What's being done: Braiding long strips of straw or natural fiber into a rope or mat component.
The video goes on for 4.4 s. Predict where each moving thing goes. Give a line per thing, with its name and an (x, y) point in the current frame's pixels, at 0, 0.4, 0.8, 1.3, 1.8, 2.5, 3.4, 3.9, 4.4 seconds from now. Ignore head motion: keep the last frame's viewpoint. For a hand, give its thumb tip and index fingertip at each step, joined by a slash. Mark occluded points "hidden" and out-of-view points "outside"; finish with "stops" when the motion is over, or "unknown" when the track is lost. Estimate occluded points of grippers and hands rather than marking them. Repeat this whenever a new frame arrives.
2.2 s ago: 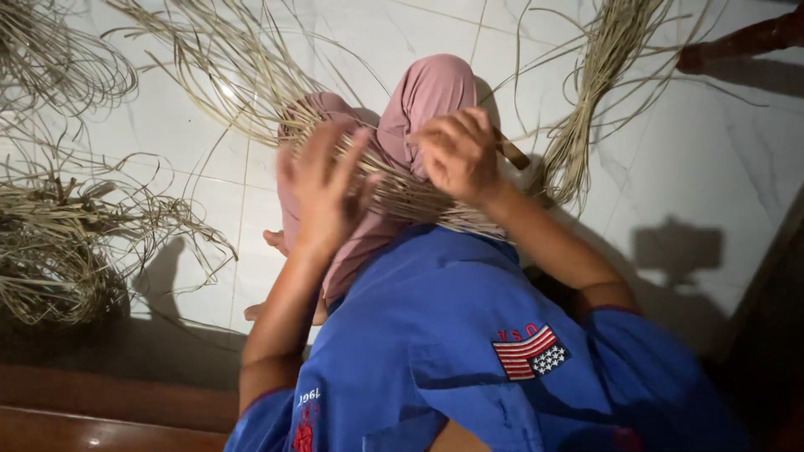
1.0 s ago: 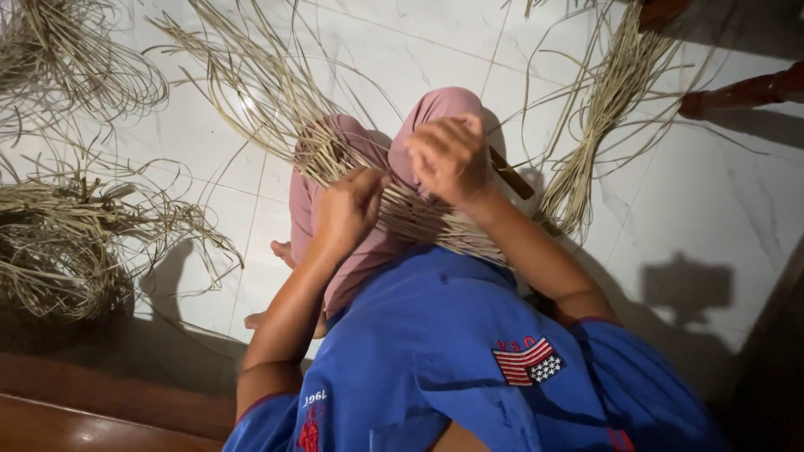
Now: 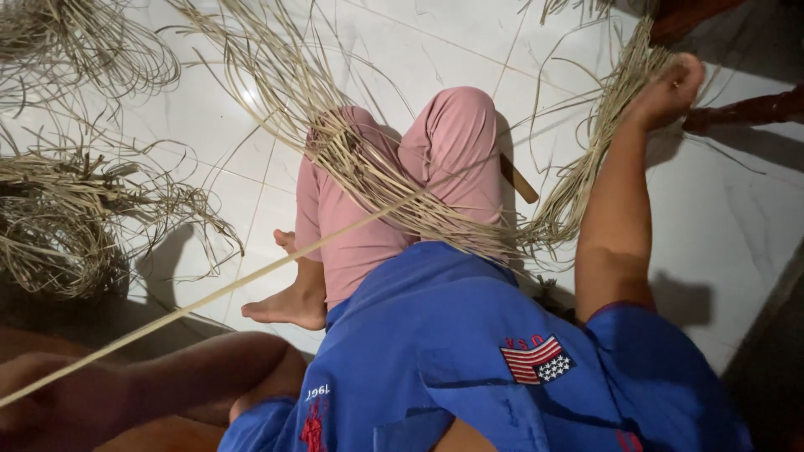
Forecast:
partly woven bundle of straw strips: (333, 138) (333, 138) (333, 138) (333, 138) (333, 138) (363, 140) (360, 141) (353, 143) (360, 139)
single long straw strip: (345, 230) (460, 74) (393, 85) (318, 118) (302, 149) (357, 129) (338, 143) (326, 148) (347, 139)
left hand: (2, 402)/(21, 402) (282, 107)/(302, 90) (350, 121)/(365, 112) (178, 209)/(183, 201) (275, 167)/(261, 154) (326, 154)/(325, 158) (320, 156)/(322, 159) (324, 159)/(327, 155) (326, 157)/(328, 157)
right hand: (680, 56)/(676, 54) (529, 30)/(529, 21) (453, 43)/(458, 33) (491, 40)/(488, 28) (334, 135)/(332, 133) (396, 100)/(394, 92) (350, 122)/(348, 121) (323, 141)/(323, 135) (346, 177)/(344, 176)

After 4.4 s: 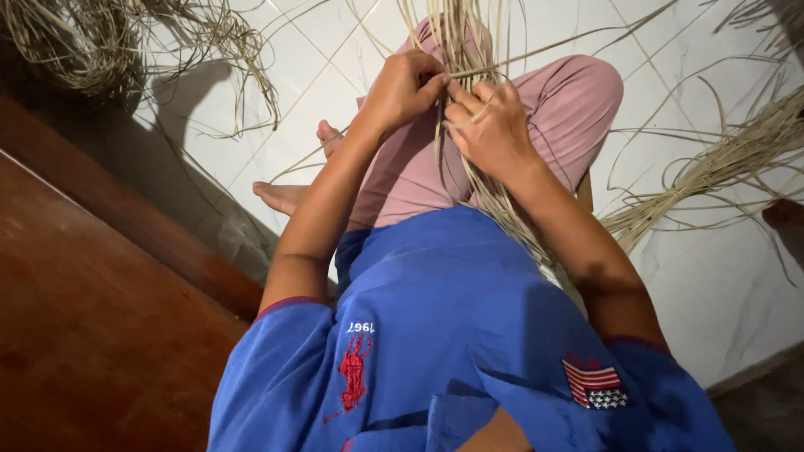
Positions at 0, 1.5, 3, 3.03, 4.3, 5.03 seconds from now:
partly woven bundle of straw strips: (465, 73) (463, 77) (459, 78) (460, 78) (486, 89) (570, 113)
left hand: (438, 79)/(439, 80) (436, 79)/(432, 86) (439, 87)/(444, 86) (441, 87)/(444, 85) (458, 88)/(452, 91) (535, 107)/(533, 103)
right hand: (451, 116)/(452, 114) (451, 112)/(457, 113) (460, 70)/(459, 66) (460, 75)/(459, 66) (486, 120)/(491, 117) (614, 152)/(613, 150)

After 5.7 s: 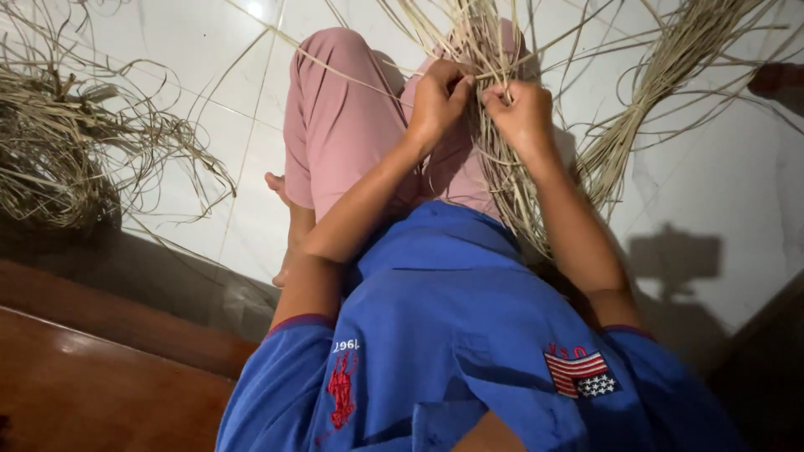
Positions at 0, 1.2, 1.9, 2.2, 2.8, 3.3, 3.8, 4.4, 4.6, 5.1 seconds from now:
right hand: (490, 99)/(491, 93) (472, 54)/(474, 50) (472, 66)/(475, 53) (481, 101)/(488, 100) (500, 89)/(503, 87) (488, 73)/(482, 79) (489, 41)/(496, 45) (492, 73)/(498, 66) (495, 71)/(510, 66) (488, 81)/(493, 77)

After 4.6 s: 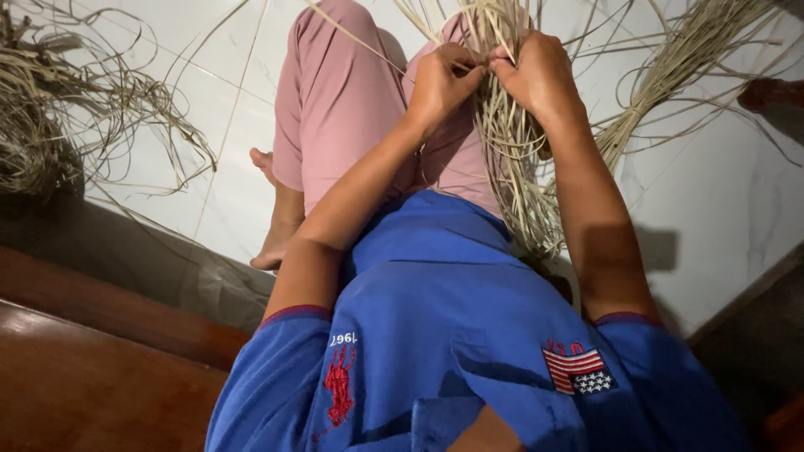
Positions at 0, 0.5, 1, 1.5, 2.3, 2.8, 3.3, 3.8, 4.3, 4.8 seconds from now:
partly woven bundle of straw strips: (498, 65) (495, 72) (494, 54) (499, 76) (509, 89) (498, 78) (493, 77) (491, 85) (486, 72) (489, 77)
left hand: (478, 73)/(475, 69) (478, 75)/(473, 72) (466, 45)/(471, 28) (485, 73)/(472, 36) (495, 82)/(491, 52) (474, 67)/(473, 39) (479, 69)/(471, 60) (473, 66)/(471, 47) (473, 48)/(476, 25) (473, 73)/(474, 39)
right hand: (498, 64)/(514, 60) (493, 74)/(498, 70) (535, 48)/(539, 36) (501, 86)/(505, 86) (482, 55)/(481, 51) (488, 45)/(495, 31) (495, 56)/(497, 50) (486, 114)/(499, 118) (501, 73)/(498, 65) (500, 87)/(502, 85)

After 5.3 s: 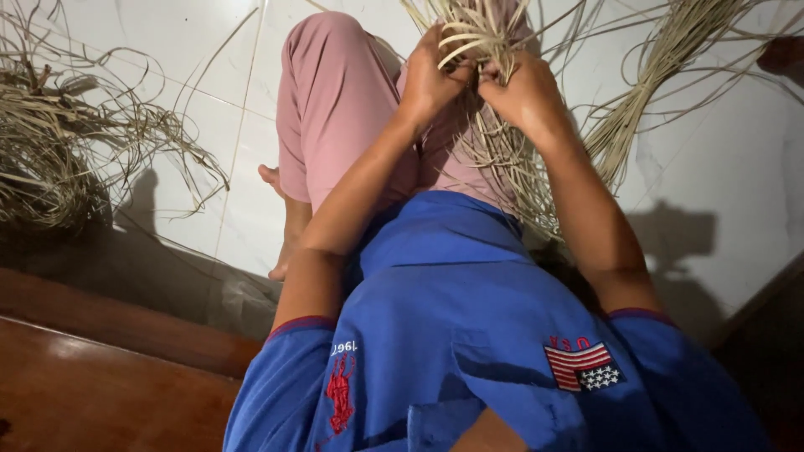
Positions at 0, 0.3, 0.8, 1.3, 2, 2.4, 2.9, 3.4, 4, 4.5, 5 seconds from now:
left hand: (466, 64)/(461, 32) (468, 64)/(458, 30) (467, 57)/(460, 43) (468, 59)/(464, 45) (460, 48)/(464, 25) (469, 53)/(464, 27) (467, 51)/(463, 29) (464, 56)/(457, 27) (469, 51)/(463, 23) (464, 44)/(460, 14) (471, 49)/(471, 19)
right hand: (490, 84)/(488, 78) (483, 42)/(477, 55) (487, 43)/(497, 32) (478, 42)/(489, 20) (502, 45)/(512, 45) (487, 81)/(494, 72) (485, 65)/(485, 57) (486, 12)/(493, 4) (490, 73)/(508, 62) (502, 32)/(506, 2) (494, 63)/(499, 63)

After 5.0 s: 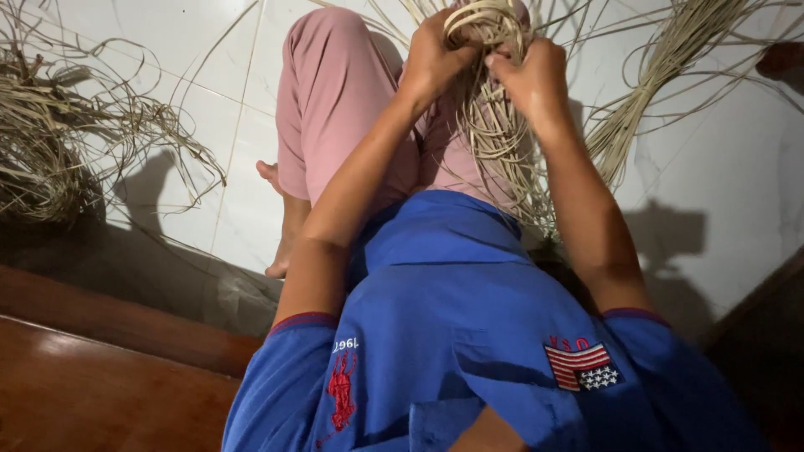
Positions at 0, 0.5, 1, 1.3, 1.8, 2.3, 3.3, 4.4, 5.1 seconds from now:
left hand: (474, 47)/(475, 17) (473, 61)/(471, 29) (476, 57)/(473, 32) (475, 58)/(471, 24) (477, 54)/(467, 13) (479, 58)/(460, 25) (469, 45)/(467, 27) (473, 58)/(471, 33) (484, 54)/(473, 19)
right hand: (497, 62)/(502, 62) (494, 73)/(507, 53) (493, 72)/(499, 61) (491, 73)/(497, 62) (496, 43)/(498, 38) (490, 23)/(506, 4) (494, 91)/(503, 91) (496, 55)/(491, 55) (491, 31)/(504, 18)

